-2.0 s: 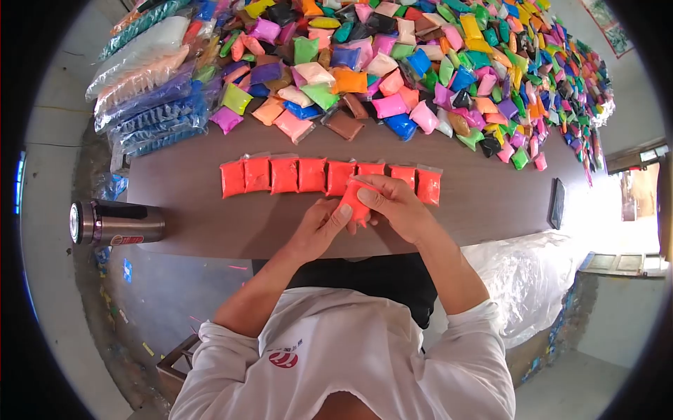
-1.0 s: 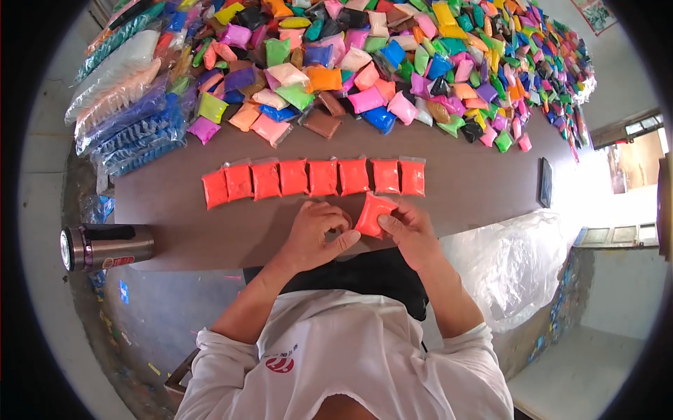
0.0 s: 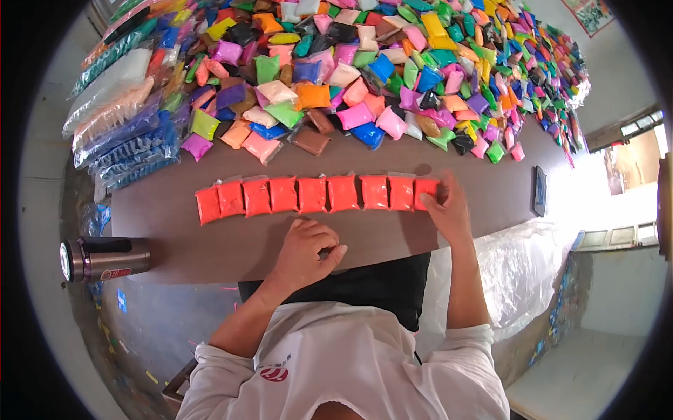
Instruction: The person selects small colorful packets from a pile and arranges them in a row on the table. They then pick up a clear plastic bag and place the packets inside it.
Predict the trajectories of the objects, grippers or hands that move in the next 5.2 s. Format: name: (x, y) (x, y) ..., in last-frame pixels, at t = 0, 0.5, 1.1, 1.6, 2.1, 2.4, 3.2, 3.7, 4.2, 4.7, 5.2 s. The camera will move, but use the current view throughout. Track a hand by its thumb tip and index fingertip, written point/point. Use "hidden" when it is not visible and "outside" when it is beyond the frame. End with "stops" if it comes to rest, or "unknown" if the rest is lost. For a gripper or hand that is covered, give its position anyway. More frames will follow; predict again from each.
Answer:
red clay packet: (426, 193) hidden hidden hidden hidden hidden (416, 179) stops
red clay packet: hidden hidden hidden (279, 40) (327, 50) (363, 161) (341, 229) (442, 197) (437, 182) (436, 173) (436, 173)
right hand: (427, 194)/(438, 176) (409, 195)/(419, 167) (301, 83)/(295, 78) (269, 45)/(269, 33) (320, 38)/(304, 39) (362, 157)/(353, 146) (346, 232)/(342, 214) (452, 193)/(456, 177) (421, 188)/(429, 166) (362, 210)/(376, 173) (301, 213)/(295, 176)

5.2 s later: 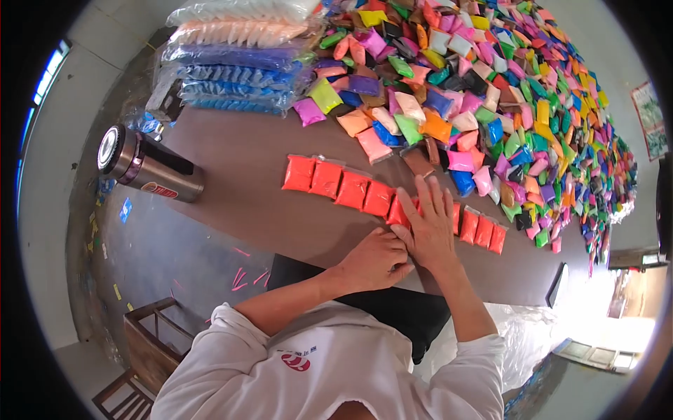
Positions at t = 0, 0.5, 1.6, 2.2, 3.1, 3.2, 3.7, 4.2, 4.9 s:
red clay packet: (352, 190) (347, 192) (351, 164) (353, 158) stops
red clay packet: (379, 199) hidden hidden (383, 176) (366, 174) stops
red clay packet: (425, 222) (425, 222) (425, 222) (425, 222) (418, 190) stops
left hand: (410, 268)/(398, 265) (408, 271)/(395, 268) (399, 274)/(398, 267) (404, 271)/(410, 261) (406, 268)/(399, 266) (406, 268)/(399, 266) (409, 266)/(401, 266) (411, 267)/(400, 266) (445, 265)/(431, 262)
right hand: (392, 224)/(401, 189) (343, 212)/(332, 174) (343, 168)/(346, 138) (380, 200)/(389, 175) (419, 220)/(426, 201) (419, 220)/(425, 201) (445, 243)/(466, 224) (482, 245)/(499, 231) (495, 167)/(501, 156)

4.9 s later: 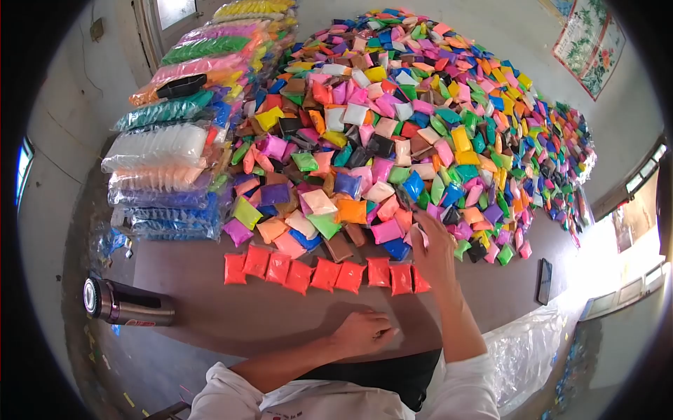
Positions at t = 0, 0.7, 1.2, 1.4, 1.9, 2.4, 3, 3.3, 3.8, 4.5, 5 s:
red clay packet: hidden (406, 128) (436, 167) (454, 212) (461, 275) (458, 275) hidden hidden hidden (464, 280) (464, 280)
red clay packet: hidden hidden hidden hidden hidden hidden hidden (396, 141) (414, 266) (386, 307) (396, 315)
left hand: (396, 332)/(382, 333) (391, 324)/(383, 327) (379, 313)/(374, 324) (381, 314)/(374, 326) (390, 320)/(380, 325) (390, 323)/(383, 324) (387, 322)/(380, 326) (389, 321)/(382, 324) (379, 306)/(380, 320) (391, 324)/(390, 319) (396, 331)/(387, 328)
right hand: (415, 229)/(419, 215) (409, 132)/(410, 124) (450, 163)/(441, 156) (456, 211)/(452, 206) (465, 287)/(464, 272) (463, 277)/(463, 271) (400, 141)/(406, 141) (407, 133)/(406, 127) (428, 253)/(421, 248) (394, 310)/(396, 294) (401, 322)/(398, 302)

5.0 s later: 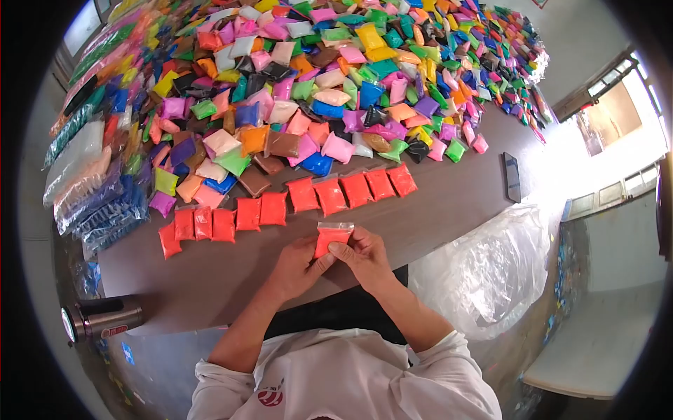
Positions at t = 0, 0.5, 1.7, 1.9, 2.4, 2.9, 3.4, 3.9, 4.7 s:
red clay packet: (332, 239) (428, 179) (415, 183) stops
right hand: (333, 246)/(327, 223) (430, 179)/(432, 169) (413, 185)/(421, 178) (423, 174)/(428, 170) (405, 107)/(439, 90) (334, 49)/(366, 25) (324, 38)/(324, 33) (372, 56)/(385, 52) (416, 83)/(421, 85)

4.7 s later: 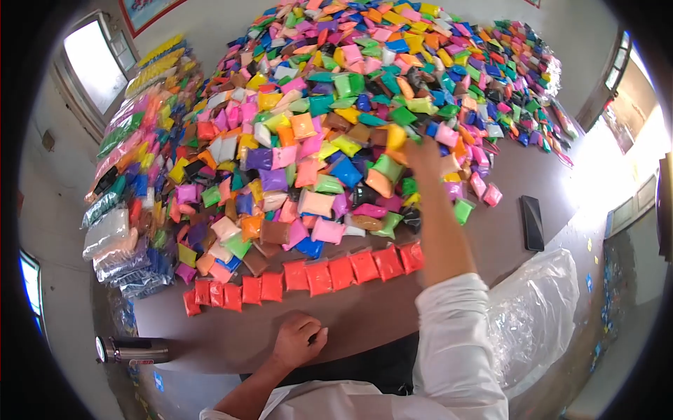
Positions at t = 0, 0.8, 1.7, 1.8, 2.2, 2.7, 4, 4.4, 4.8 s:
red clay packet: hidden (408, 144) (440, 194) (455, 220) (441, 249) (438, 243) stops
right hand: (409, 142)/(418, 141) (406, 154)/(421, 140) (442, 198)/(438, 197) (451, 230)/(452, 224) (435, 264)/(445, 244) (429, 251)/(439, 237) (336, 267)/(335, 242) (313, 278)/(313, 256) (276, 293)/(271, 274)

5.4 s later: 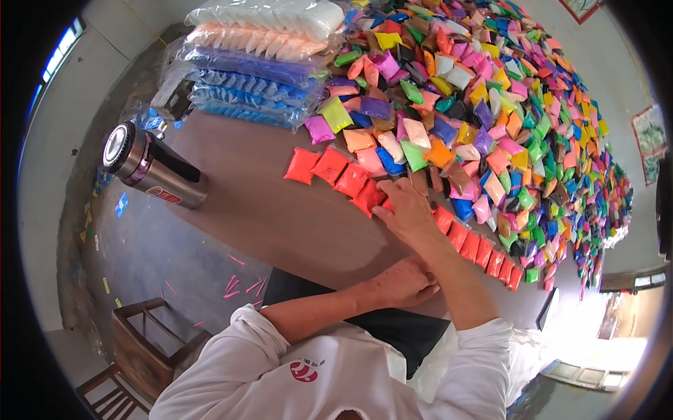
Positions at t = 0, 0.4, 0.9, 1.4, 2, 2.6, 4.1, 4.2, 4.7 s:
clear plastic bag: hidden hidden hidden hidden (550, 396) (536, 394) (459, 343) (456, 332) (440, 321)
left hand: (432, 289)/(442, 278) (437, 293)/(449, 279) (435, 290)/(430, 289) (437, 289)/(428, 287) (441, 290)/(429, 286) (459, 341)/(448, 339) (444, 331)/(424, 342) (436, 314)/(418, 328) (411, 286)/(396, 302)
right hand: (376, 210)/(381, 185) (350, 196)/(356, 174) (475, 318)/(478, 314) (465, 389)/(477, 386) (550, 414)/(546, 410) (548, 405)/(544, 400) (487, 363)/(494, 359) (485, 368)/(493, 366) (506, 336)/(531, 322)

